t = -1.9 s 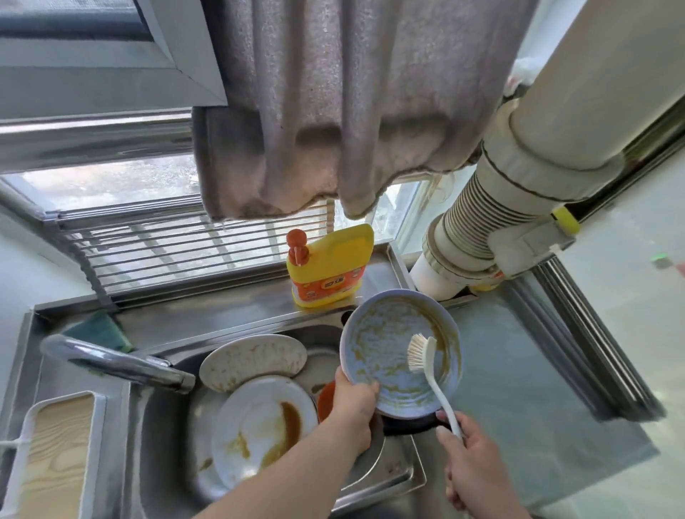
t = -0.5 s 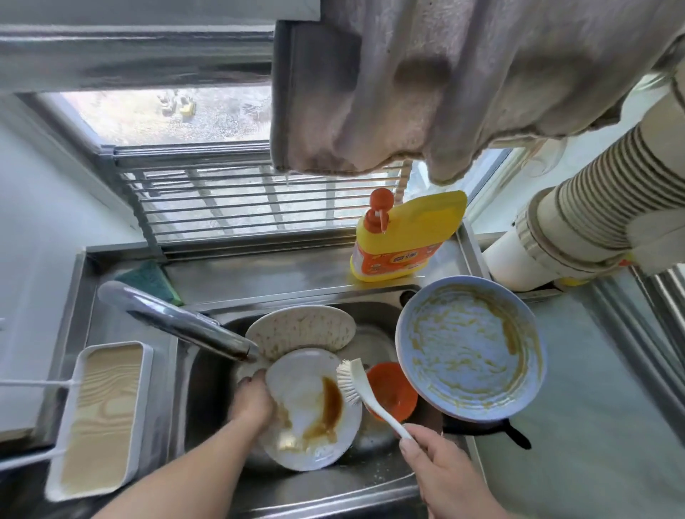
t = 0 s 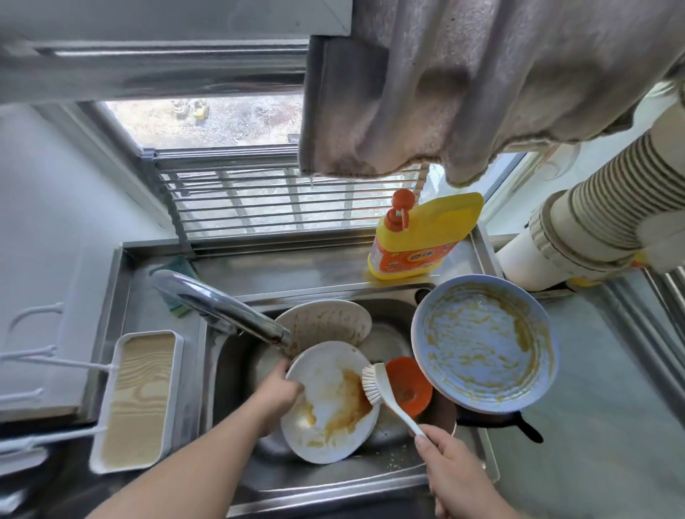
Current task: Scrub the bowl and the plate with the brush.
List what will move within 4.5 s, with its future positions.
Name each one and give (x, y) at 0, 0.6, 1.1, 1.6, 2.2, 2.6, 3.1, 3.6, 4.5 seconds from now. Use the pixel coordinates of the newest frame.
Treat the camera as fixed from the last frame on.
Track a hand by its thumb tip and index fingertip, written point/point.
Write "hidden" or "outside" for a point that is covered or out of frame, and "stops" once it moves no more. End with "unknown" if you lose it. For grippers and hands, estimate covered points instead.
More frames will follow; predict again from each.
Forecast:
white dish brush: (390, 400) (284, 413) (307, 386) (332, 430) (312, 381) (279, 420) (289, 405) (374, 381) (296, 417)
white deep plate: (330, 402) (280, 422) (292, 420) (291, 400) (307, 412) (295, 394) (300, 394) (314, 365) (326, 365)
left hand: (298, 388)/(301, 368) (233, 395)/(248, 383) (238, 403)/(254, 392) (237, 382)/(249, 374) (253, 380)/(270, 368) (224, 348)/(269, 356) (243, 358)/(264, 351) (254, 342)/(271, 337) (258, 344)/(277, 338)
right hand: (419, 436)/(408, 431) (301, 430)/(288, 419) (335, 420)/(320, 409) (354, 424)/(335, 405) (341, 404)/(325, 397) (317, 451)/(305, 445) (313, 431)/(301, 429) (410, 403)/(397, 386) (335, 461)/(321, 436)

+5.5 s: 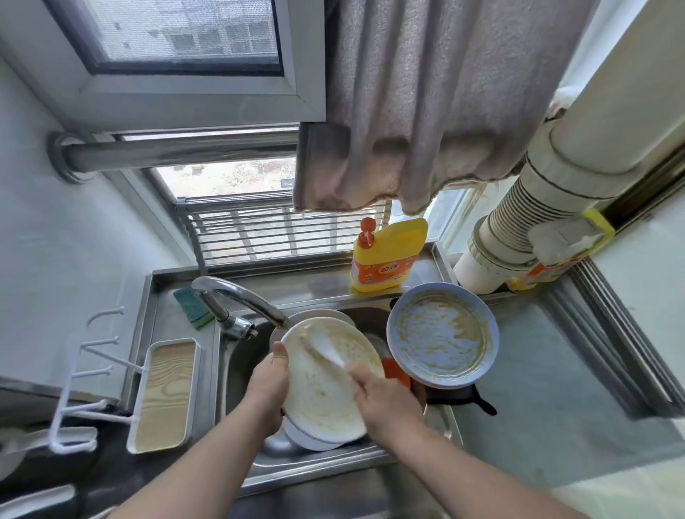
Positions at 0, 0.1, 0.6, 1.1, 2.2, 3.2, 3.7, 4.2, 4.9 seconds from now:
white dish brush: (333, 358) (319, 383) (444, 335) (440, 342) (368, 393) (369, 388) (370, 404) (290, 383) (311, 421)
white deep plate: (329, 379) (334, 368) (414, 349) (434, 335) stops
white deep plate: (310, 436) (310, 436) (310, 436) (310, 436) (310, 436) (325, 368) (303, 375) (285, 377) (275, 372)
left hand: (277, 339)/(296, 351) (278, 332)/(299, 344) (361, 324)/(369, 338) (369, 330)/(369, 327) (286, 401)/(284, 394) (303, 368)/(302, 360) (279, 400)/(291, 376) (263, 374)/(269, 360) (246, 376)/(255, 375)
right hand: (349, 378)/(344, 366) (344, 412)/(333, 390) (469, 365)/(457, 347) (463, 379)/(453, 361) (396, 414)/(385, 404) (394, 409)/(385, 400) (394, 424)/(385, 419) (308, 402)/(298, 399) (332, 436)/(326, 427)

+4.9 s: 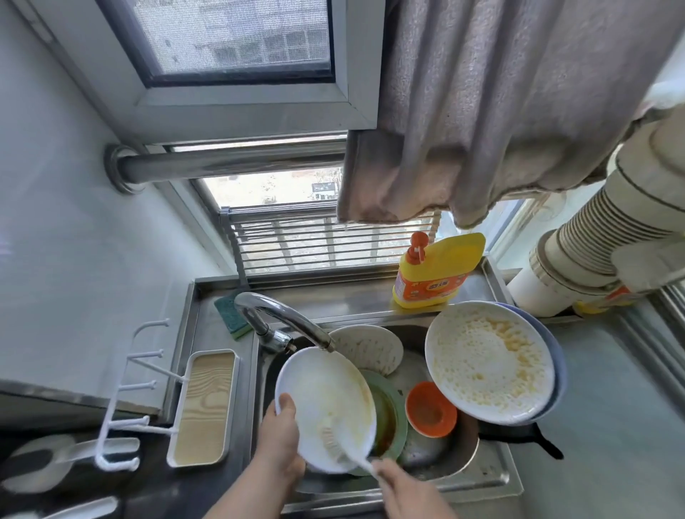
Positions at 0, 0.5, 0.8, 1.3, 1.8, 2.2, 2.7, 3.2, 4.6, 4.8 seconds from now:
white dish brush: (353, 452) (346, 396) (345, 437) (312, 407) (397, 406) (383, 397) (381, 375) (326, 427) (379, 400) (353, 434)
white deep plate: (326, 410) (348, 398) (334, 399) (337, 387) (335, 416) (329, 397) (340, 402) (346, 415) (318, 381) (322, 374)
left hand: (284, 395)/(293, 393) (295, 386)/(308, 385) (281, 383)/(296, 384) (280, 363)/(304, 368) (290, 385)/(302, 380) (283, 371)/(293, 371) (288, 380)/(297, 377) (284, 371)/(323, 391) (277, 375)/(282, 367) (279, 365)/(285, 362)
right hand: (377, 472)/(369, 459) (375, 421)/(367, 416) (382, 468)/(374, 452) (335, 439)/(331, 428) (424, 424)/(416, 435) (408, 420)/(398, 415) (404, 391)/(398, 387) (347, 449)/(340, 435) (407, 421)/(401, 413) (383, 465)/(374, 433)

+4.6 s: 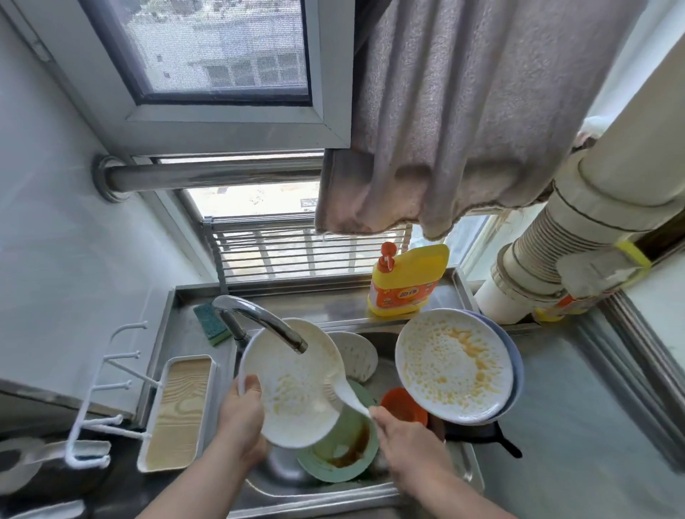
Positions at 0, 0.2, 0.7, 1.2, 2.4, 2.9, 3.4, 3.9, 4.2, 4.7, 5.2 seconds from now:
white dish brush: (350, 400) (323, 431) (295, 405) (297, 384) (390, 383) (461, 362) (349, 417) (353, 421) (333, 430) (339, 424) (331, 400)
white deep plate: (292, 382) (297, 375) (310, 389) (315, 378) (334, 392) (441, 357) stops
green plate: (342, 439) (342, 439) (342, 439) (342, 439) (342, 439) (342, 439) (342, 439) (254, 391) (176, 368) (131, 402) (198, 396)
left hand: (253, 377)/(258, 370) (255, 368)/(261, 365) (263, 380)/(277, 378) (266, 363)/(282, 374) (278, 369)/(293, 371) (407, 365)/(407, 360) (290, 432)/(280, 423) (291, 420)/(302, 408) (267, 410)/(279, 366) (257, 414)/(267, 372) (247, 403)/(249, 392)
right hand: (375, 420)/(371, 413) (350, 460)/(343, 431) (319, 430)/(315, 420) (329, 399)/(321, 391) (424, 407)/(415, 399) (488, 387)/(478, 373) (372, 427)/(364, 424) (376, 435)/(374, 443) (362, 447)/(364, 462) (367, 439)/(371, 461) (352, 414)/(363, 440)

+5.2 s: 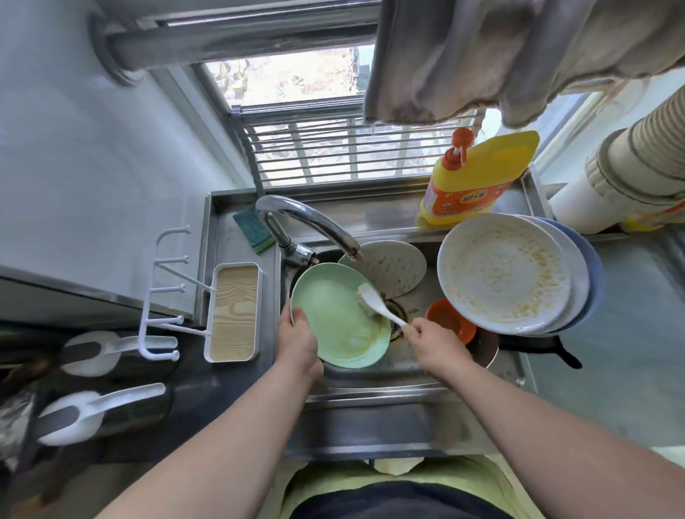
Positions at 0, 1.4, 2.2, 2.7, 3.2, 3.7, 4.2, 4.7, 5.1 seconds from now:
white dish brush: (381, 308) (400, 330) (398, 325) (360, 332) (399, 320) (402, 300) (343, 334) (403, 313) (400, 315)
green plate: (340, 316) (346, 294) (344, 291) (346, 295) (348, 299) (353, 302) (363, 305) (350, 297) (345, 290)
left hand: (296, 309)/(297, 299) (293, 271)/(315, 274) (293, 274)/(305, 270) (290, 272)/(307, 271) (292, 272)/(308, 271) (301, 264)/(320, 269) (295, 265)/(327, 273) (308, 256)/(317, 250) (308, 249)/(320, 240)
right hand: (404, 322)/(414, 346) (431, 348)/(447, 377) (428, 341)/(444, 374) (395, 351)/(413, 387) (433, 336)/(447, 370) (431, 315)/(441, 351) (381, 351)/(401, 385) (430, 325)/(438, 355) (430, 330)/(446, 363)

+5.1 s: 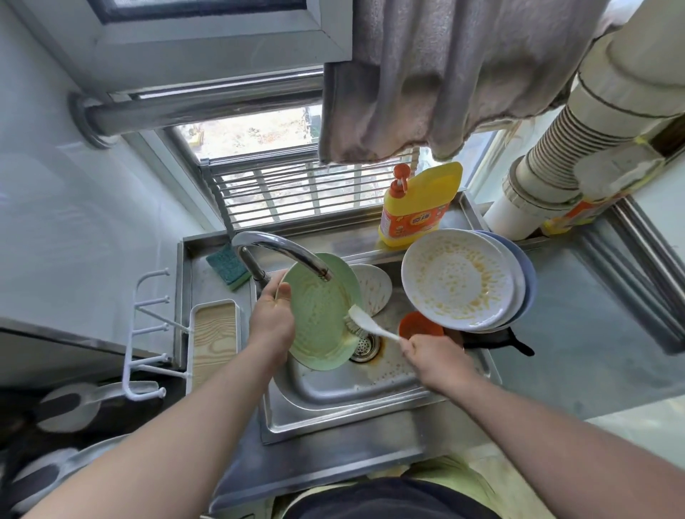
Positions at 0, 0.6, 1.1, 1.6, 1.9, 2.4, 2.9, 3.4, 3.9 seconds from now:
white dish brush: (372, 327) (358, 292) (334, 360) (322, 356) (376, 321) (395, 313) (406, 343) (369, 371) (419, 346)
green plate: (320, 310) (321, 329) (321, 300) (325, 311) (338, 338) (339, 349) (358, 346) stops
left hand: (282, 277)/(292, 268) (297, 285)/(305, 274) (280, 288)/(289, 289) (271, 303)/(282, 301) (288, 311)/(308, 319) (303, 340)/(306, 344) (313, 353)/(303, 332) (332, 338)/(331, 330) (424, 258)/(422, 261)
right hand: (400, 337)/(418, 364) (385, 305)/(401, 318) (368, 375)/(379, 401) (351, 373)/(371, 402) (398, 331)/(415, 361) (415, 347)/(441, 359) (441, 360)/(451, 366) (396, 366)/(402, 364) (521, 263)/(523, 267)

